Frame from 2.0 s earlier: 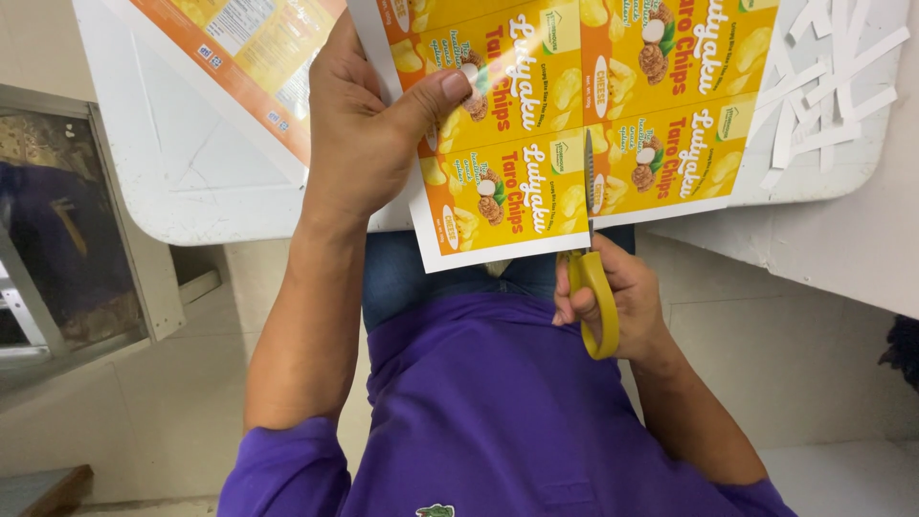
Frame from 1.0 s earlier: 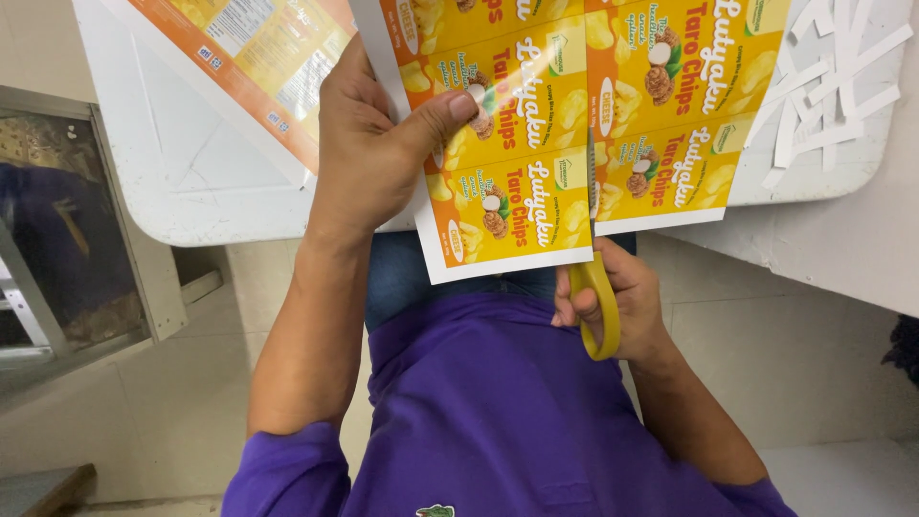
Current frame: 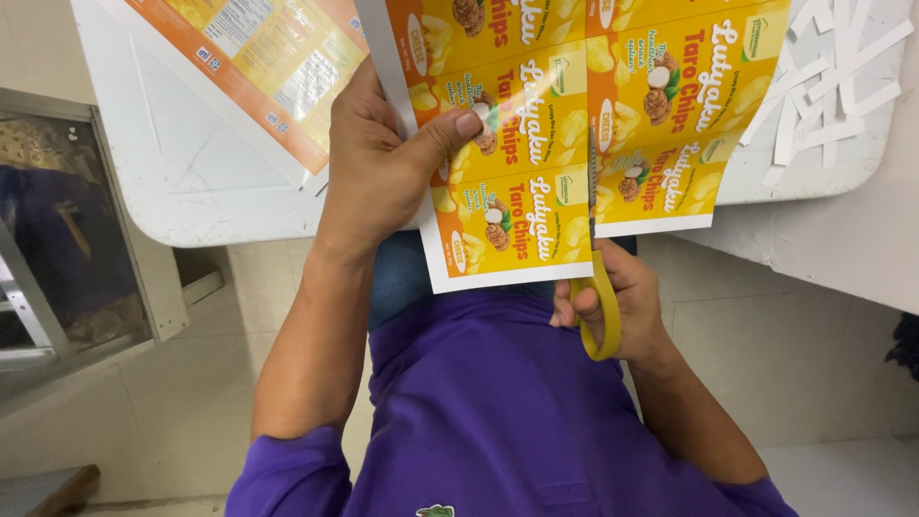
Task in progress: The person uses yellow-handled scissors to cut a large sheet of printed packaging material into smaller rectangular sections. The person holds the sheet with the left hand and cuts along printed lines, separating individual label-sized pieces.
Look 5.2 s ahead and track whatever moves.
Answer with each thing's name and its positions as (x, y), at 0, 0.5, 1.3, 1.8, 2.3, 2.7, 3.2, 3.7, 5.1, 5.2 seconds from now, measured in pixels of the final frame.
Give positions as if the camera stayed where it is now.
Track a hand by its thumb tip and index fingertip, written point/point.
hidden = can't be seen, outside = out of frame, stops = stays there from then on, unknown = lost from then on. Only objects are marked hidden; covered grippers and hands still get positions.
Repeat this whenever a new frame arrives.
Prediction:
yellow chip label sheet with white side margin: (577, 129) (575, 131) (551, 133) (561, 140) (564, 144) (565, 145) (573, 151) stops
left hand: (479, 118)/(446, 76) (477, 119)/(442, 78) (460, 129)/(427, 87) (471, 147)/(440, 98) (477, 151)/(447, 104) (478, 152)/(452, 103) (485, 165)/(460, 119) (494, 180)/(471, 134) stops
right hand: (583, 304)/(566, 284) (576, 302)/(567, 263) (573, 303)/(593, 205) (579, 307)/(562, 243) (578, 302)/(561, 249) (579, 304)/(561, 247) (563, 315)/(568, 243) (560, 309)/(571, 231) (563, 296)/(570, 230) (560, 297)/(569, 230)

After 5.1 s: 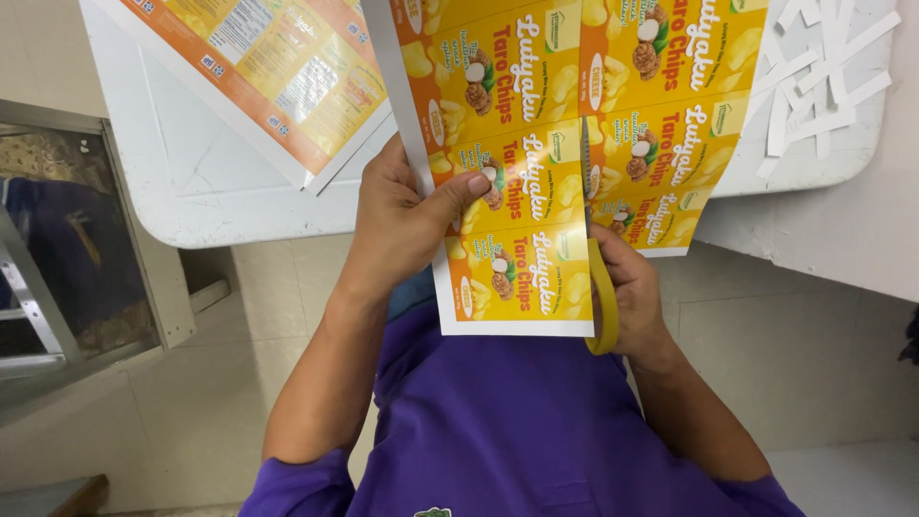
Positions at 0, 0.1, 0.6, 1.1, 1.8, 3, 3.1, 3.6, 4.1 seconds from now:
yellow chip label sheet with white side margin: (567, 151) (567, 152) (569, 152) (568, 152) (568, 161) (570, 174) stops
left hand: (486, 181)/(464, 142) (486, 181)/(465, 140) (487, 180)/(465, 138) (488, 181)/(466, 139) (495, 199)/(479, 159) (508, 227)/(496, 178) (508, 226)/(496, 177) (507, 225)/(500, 185) (519, 167)/(512, 154)
right hand: (559, 291)/(566, 227) (557, 293)/(565, 227) (554, 301)/(564, 228) (554, 304)/(561, 231) (565, 279)/(569, 228) (559, 279)/(562, 227) (558, 278)/(562, 230) (559, 283)/(565, 229) (584, 288)/(576, 223)

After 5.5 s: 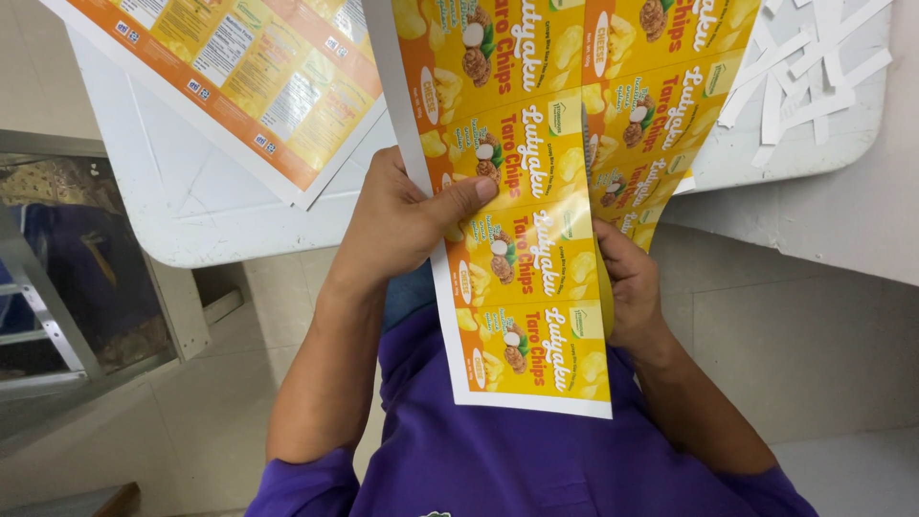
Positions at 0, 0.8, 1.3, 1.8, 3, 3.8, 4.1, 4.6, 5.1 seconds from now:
yellow-handled scissors: (597, 244) (601, 242) (608, 238) (607, 236) (607, 226) (609, 215) (609, 214) (620, 199) (614, 192)
yellow chip label sheet with white side margin: (549, 184) (552, 201) (555, 228) (555, 229) (555, 232) (557, 246) (557, 246) (555, 253) (550, 252)
left hand: (502, 183)/(487, 164) (515, 197)/(506, 178) (521, 218)/(513, 196) (521, 220)/(512, 199) (519, 174)/(518, 177) (524, 182)/(521, 184) stops
right hand: (571, 289)/(567, 225) (575, 288)/(569, 221) (581, 282)/(572, 223) (585, 284)/(576, 221) (585, 269)/(572, 208) (590, 252)/(576, 198) (590, 255)/(577, 199) (607, 233)/(576, 201) (600, 227)/(575, 180)

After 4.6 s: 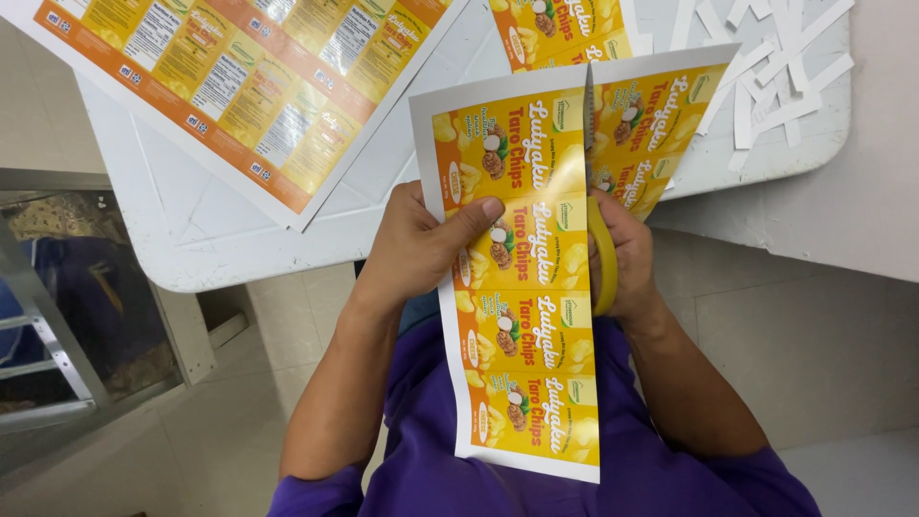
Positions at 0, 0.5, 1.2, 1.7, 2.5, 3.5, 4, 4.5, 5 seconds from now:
yellow-handled scissors: (595, 204) (589, 198) (561, 106) (687, 31) (636, 230) (744, 222) (717, 231) outside (827, 323)
yellow chip label sheet with white side margin: (534, 258) (529, 257) (477, 198) (324, 134) (446, 152) (402, 156) (429, 144) (502, 136) (529, 146)
yellow strip of four chip labels: hidden hidden (593, 120) (593, 120) (593, 120) (593, 120) (586, 129) (691, 169) (647, 215)
left hand: (506, 199)/(503, 202) (505, 194)/(498, 199) (458, 134)/(449, 121) (338, 190)/(314, 154) (421, 191)/(403, 166) (358, 172)/(322, 135) (392, 161)/(359, 126) (456, 150)/(428, 104) (532, 217)/(588, 226)
right hand: (583, 237)/(555, 208) (577, 232)/(553, 189) (529, 140)/(526, 96) (715, 51)/(629, 19) (580, 274)/(613, 213) (670, 246)/(747, 212) (667, 270)/(716, 227) (825, 282)/(879, 240) (708, 379)/(752, 310)

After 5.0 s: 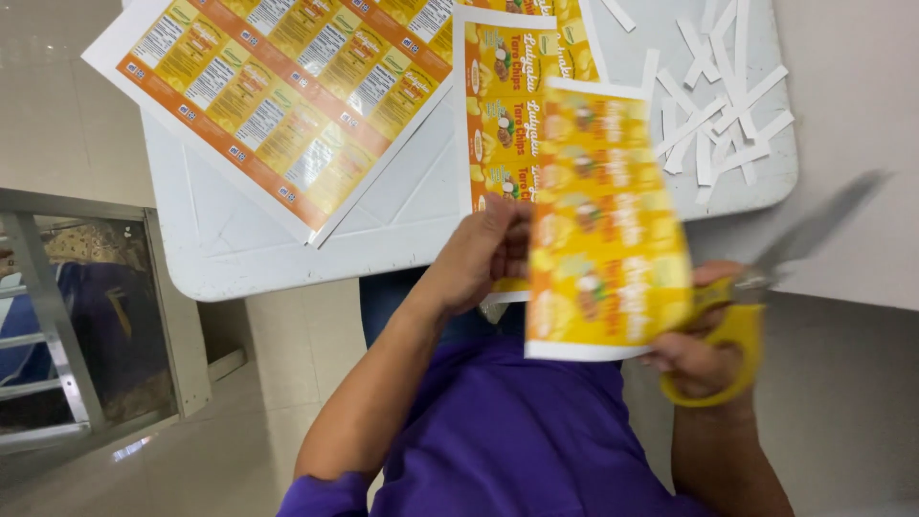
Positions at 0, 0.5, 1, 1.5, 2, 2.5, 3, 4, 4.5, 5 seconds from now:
yellow-handled scissors: (744, 292) (660, 280) (693, 254) (697, 236) (693, 221) (624, 251) (599, 297) (627, 261) stops
yellow chip label sheet with white side margin: (503, 151) (508, 171) stops
yellow strip of four chip labels: (603, 215) (558, 215) (554, 256) (539, 285) (521, 237) (401, 214) (413, 169) (430, 174) stops
left hand: (506, 207)/(555, 224) (490, 259)/(505, 192) (473, 294)/(506, 225) (474, 290)/(504, 236) (473, 267)/(508, 227) (511, 210)/(515, 198) (528, 186)/(532, 184) (539, 197)/(546, 198) stops
right hand: (656, 348)/(688, 287) (612, 310)/(637, 271) (630, 276)/(665, 241) (629, 246)/(647, 232) (632, 226)/(635, 219) (596, 275)/(600, 234) (602, 340)/(572, 271) (625, 300)/(592, 233) stops

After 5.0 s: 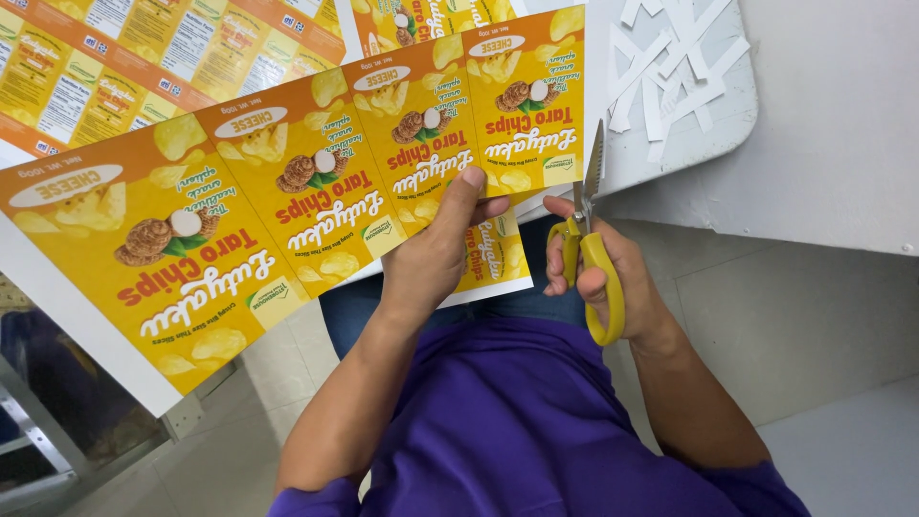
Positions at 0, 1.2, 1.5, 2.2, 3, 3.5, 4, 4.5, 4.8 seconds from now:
right hand: (591, 283)/(547, 205) (581, 282)/(543, 206) (578, 282)/(542, 206) (579, 284)/(541, 208) (574, 284)/(540, 208) (570, 287)/(541, 214) (564, 288)/(542, 217) (579, 289)/(550, 217) (576, 283)/(553, 217)

